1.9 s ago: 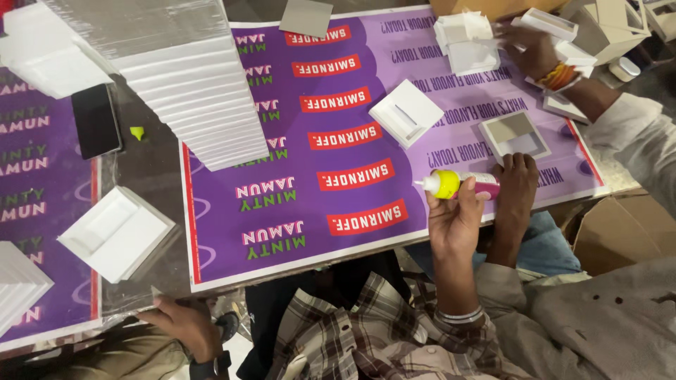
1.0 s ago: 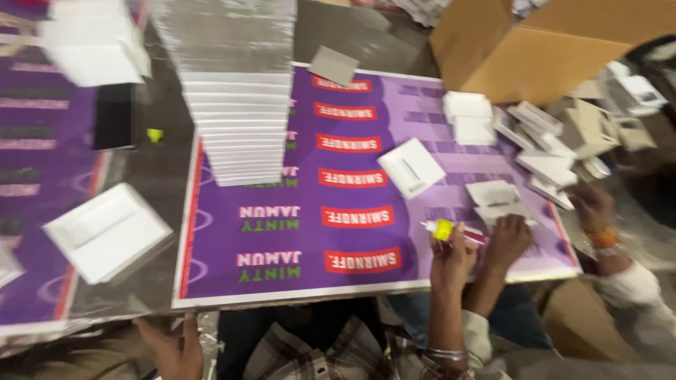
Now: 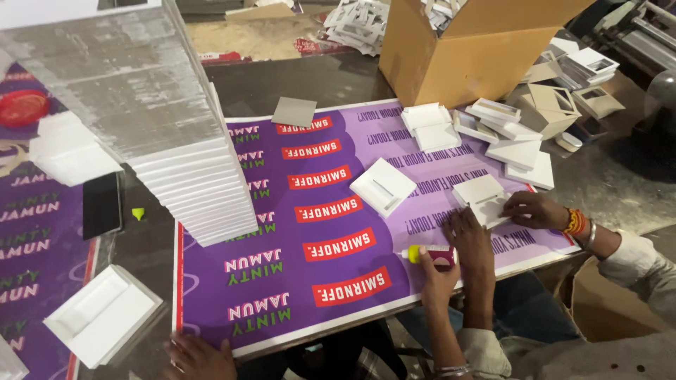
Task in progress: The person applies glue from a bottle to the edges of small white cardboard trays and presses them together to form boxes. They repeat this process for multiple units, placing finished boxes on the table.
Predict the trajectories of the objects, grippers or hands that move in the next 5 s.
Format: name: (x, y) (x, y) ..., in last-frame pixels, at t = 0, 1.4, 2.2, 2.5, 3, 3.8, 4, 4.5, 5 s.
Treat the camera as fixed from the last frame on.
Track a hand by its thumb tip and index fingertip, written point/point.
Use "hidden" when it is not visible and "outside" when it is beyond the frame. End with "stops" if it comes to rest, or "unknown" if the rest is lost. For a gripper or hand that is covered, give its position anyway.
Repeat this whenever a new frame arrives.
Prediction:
glue bottle with yellow top: (431, 255) (435, 254) (436, 259) (436, 257) (436, 255) (436, 252) (443, 252) (461, 241) (476, 257)
small white cardboard box: (382, 187) (382, 187) (382, 187) (382, 187) (375, 194) (325, 270) stops
left hand: (227, 339)/(180, 328) (301, 313)/(285, 281) (309, 321)/(362, 249) (371, 238)/(388, 196) (382, 221)/(395, 194) (349, 289)/(348, 268) (333, 297)/(329, 271) (266, 324)/(243, 277) (238, 287)/(231, 253)
right hand: (424, 250)/(434, 247) (431, 247)/(435, 250) (428, 254)/(439, 254) (427, 251)/(440, 250) (425, 246)/(438, 245) (427, 247)/(437, 246) (441, 244)/(443, 245) (461, 241)/(458, 237) (471, 258)/(470, 247)

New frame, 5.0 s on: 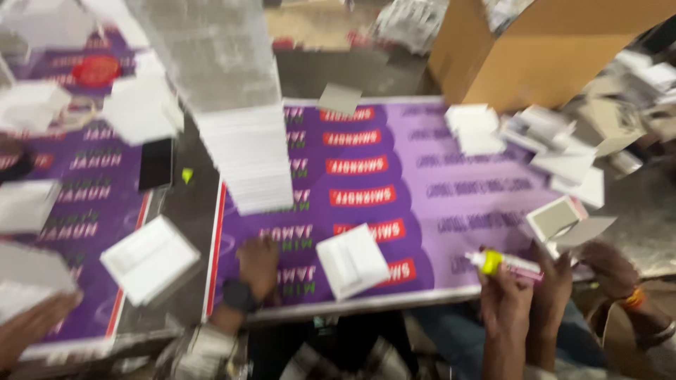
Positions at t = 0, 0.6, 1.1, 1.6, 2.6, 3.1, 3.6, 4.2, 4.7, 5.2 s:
glue bottle with yellow top: (507, 266) (484, 272) (459, 272) (421, 269) (421, 271) (467, 272) (466, 278) (468, 278) (472, 278) (479, 277)
small white cardboard box: (353, 261) (350, 262) (362, 240) (366, 240) stops
left hand: (266, 260)/(264, 227) (345, 297)/(343, 258) (372, 276)/(377, 244) (378, 268)/(381, 244) stops
right hand: (502, 266)/(503, 255) (483, 272)/(482, 265) (446, 273)/(460, 261) (400, 272)/(417, 261) (402, 267)/(418, 267) (439, 266)/(483, 254) (442, 270)/(474, 256) (449, 274)/(481, 260) (452, 275)/(485, 262) (457, 274)/(493, 264)

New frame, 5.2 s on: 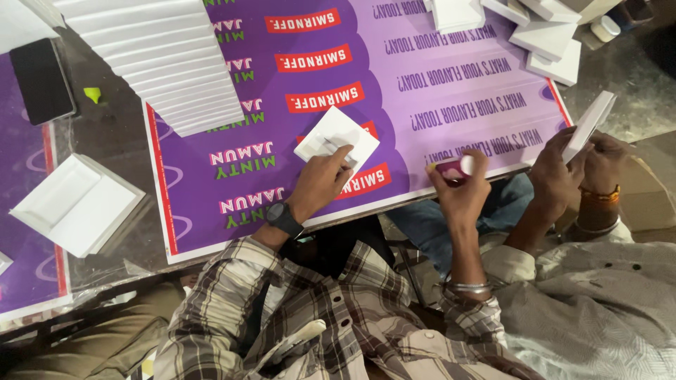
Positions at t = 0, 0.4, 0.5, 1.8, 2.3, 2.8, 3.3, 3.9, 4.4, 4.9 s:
glue bottle with yellow top: (451, 168) (447, 165) (429, 167) (384, 182) (393, 183) (417, 177) (400, 185) (400, 184) (380, 206) (413, 173)
small white cardboard box: (337, 144) (336, 143) (336, 144) (336, 144) (335, 145) (335, 157) stops
left hand: (352, 171)/(353, 147) (351, 171)/(353, 146) (353, 171)/(354, 147) (351, 171)/(353, 147) (347, 175)/(349, 146) (369, 170)/(369, 148) (364, 169)/(367, 150) (361, 171)/(369, 142) stops
right hand: (429, 168)/(466, 153) (432, 169)/(460, 148) (414, 171)/(443, 151) (363, 187)/(391, 175) (377, 187)/(402, 174) (395, 179)/(424, 170) (380, 187)/(408, 178) (379, 187)/(404, 178) (359, 212)/(384, 198) (392, 176)/(419, 167)

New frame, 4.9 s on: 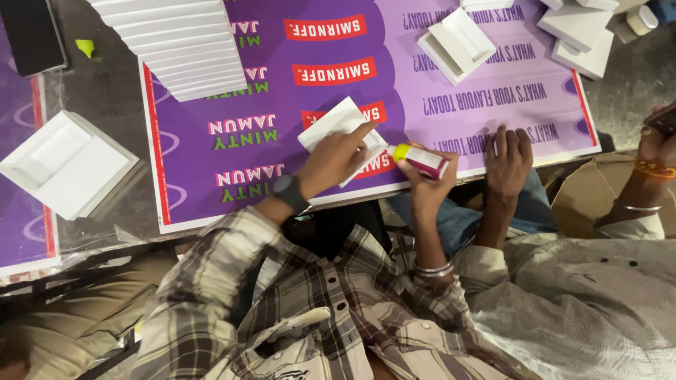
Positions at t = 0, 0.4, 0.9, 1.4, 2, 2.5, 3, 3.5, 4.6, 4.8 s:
glue bottle with yellow top: (421, 159) (437, 169) (408, 173) (409, 172) (436, 178) (369, 177) (381, 198) (416, 167) (439, 184) (471, 193)
small white cardboard box: (342, 136) (335, 138) (337, 137) (338, 137) (357, 154) (361, 154) (364, 154) (363, 153) stops
left hand: (365, 156)/(375, 121) (364, 164)/(376, 132) (368, 154)/(379, 124) (371, 154)/(380, 123) (376, 156)/(379, 118) (375, 143)/(377, 124) (375, 143)/(377, 127) (377, 143)/(378, 124) (383, 159)/(374, 138) (389, 184)/(372, 145)
right hand: (399, 160)/(428, 154) (415, 170)/(446, 161) (387, 173)/(417, 169) (386, 172)/(414, 166) (416, 178)/(447, 169) (348, 181)/(373, 166) (365, 202)/(389, 191) (396, 160)/(419, 154) (417, 180)/(448, 169) (446, 185)/(487, 177)

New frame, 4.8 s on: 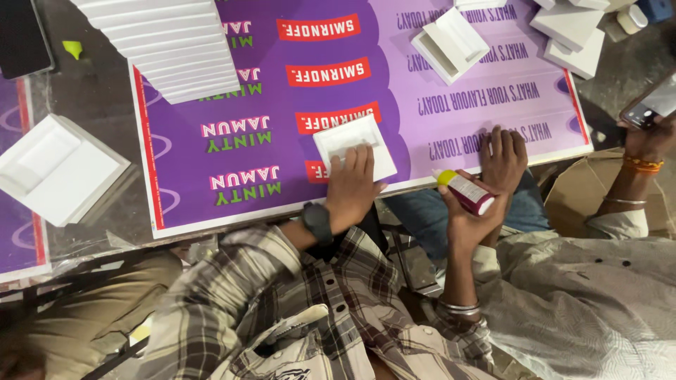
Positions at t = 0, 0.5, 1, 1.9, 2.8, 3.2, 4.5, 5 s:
glue bottle with yellow top: (466, 192) (457, 182) (452, 180) (442, 179) (447, 177) (447, 177) (463, 141) (445, 143)
small white cardboard box: (355, 151) (315, 146) (281, 127) (283, 128) (282, 126) (277, 137) (38, 167) (38, 167)
left hand: (384, 184)/(367, 145) (322, 182)/(331, 145) (311, 156)/(314, 129) (315, 133)/(317, 101) (308, 201)/(298, 176) (295, 177)/(299, 125) (290, 187)/(268, 143) (443, 83)/(460, 42)
right hand: (441, 184)/(481, 176) (432, 175)/(469, 168) (426, 176)/(462, 168) (419, 176)/(452, 169) (423, 173)/(458, 167) (421, 175)/(456, 167) (442, 140)/(477, 133) (429, 137)/(452, 141)

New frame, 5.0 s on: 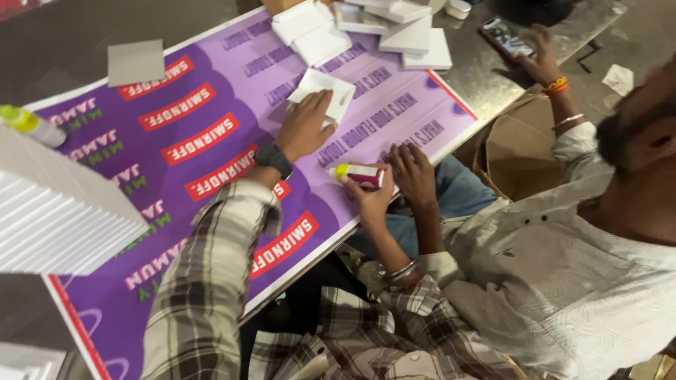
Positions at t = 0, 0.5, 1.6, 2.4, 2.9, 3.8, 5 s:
glue bottle with yellow top: (360, 175) (364, 175) (379, 163) (351, 224) (329, 230) (324, 239) (329, 236)
small white cardboard box: (322, 98) (312, 112) (258, 207) (255, 213) (256, 215) stops
left hand: (334, 127)/(329, 90) (325, 143)/(322, 113) (264, 239)/(274, 227) (286, 246)/(282, 236) (282, 239)/(288, 231) (285, 238)/(289, 231) (291, 223)/(290, 227)
right hand: (344, 178)/(365, 170) (347, 176)/(369, 170) (374, 162)/(385, 150) (333, 235)/(354, 211) (317, 235)/(332, 219) (308, 247)/(327, 231) (315, 239)/(333, 230)

